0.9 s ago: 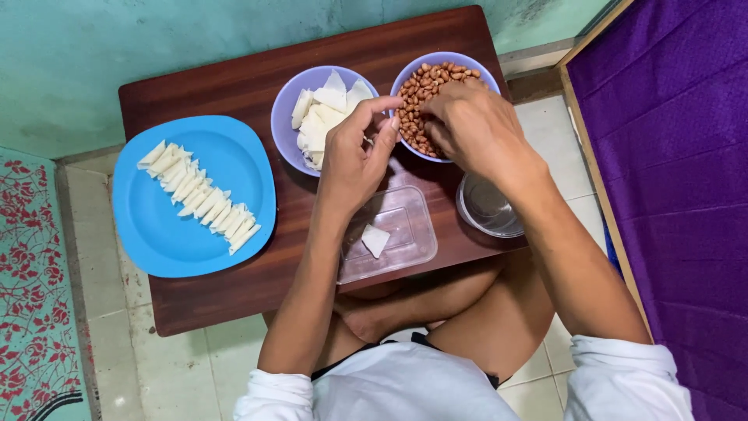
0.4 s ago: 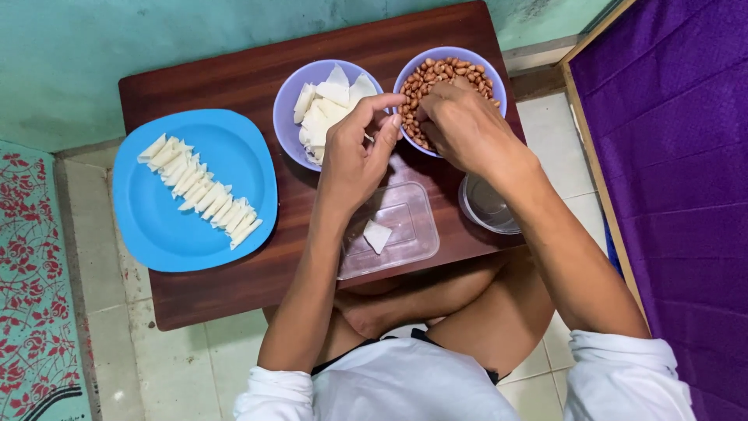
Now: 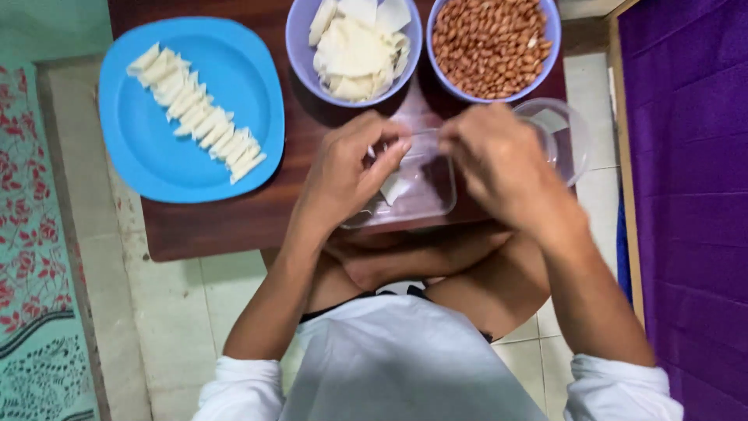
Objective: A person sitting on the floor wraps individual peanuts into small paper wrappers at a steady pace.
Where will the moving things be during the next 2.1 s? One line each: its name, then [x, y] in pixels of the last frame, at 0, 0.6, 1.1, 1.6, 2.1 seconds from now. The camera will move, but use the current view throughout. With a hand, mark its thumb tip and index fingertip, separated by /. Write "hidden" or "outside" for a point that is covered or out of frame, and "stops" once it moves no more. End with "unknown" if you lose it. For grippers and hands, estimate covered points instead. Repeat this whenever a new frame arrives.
small white wrapper: [394, 188] [380, 195] [380, 207] [380, 209] [378, 198]
left hand: [406, 149]/[406, 136] [376, 200]/[378, 200] [375, 208]/[375, 213] [375, 213]/[375, 217] [371, 201]/[373, 204]
right hand: [450, 146]/[447, 141] [392, 200]/[390, 198] [388, 206]/[386, 203] [394, 209]/[388, 206] [390, 207]/[383, 203]

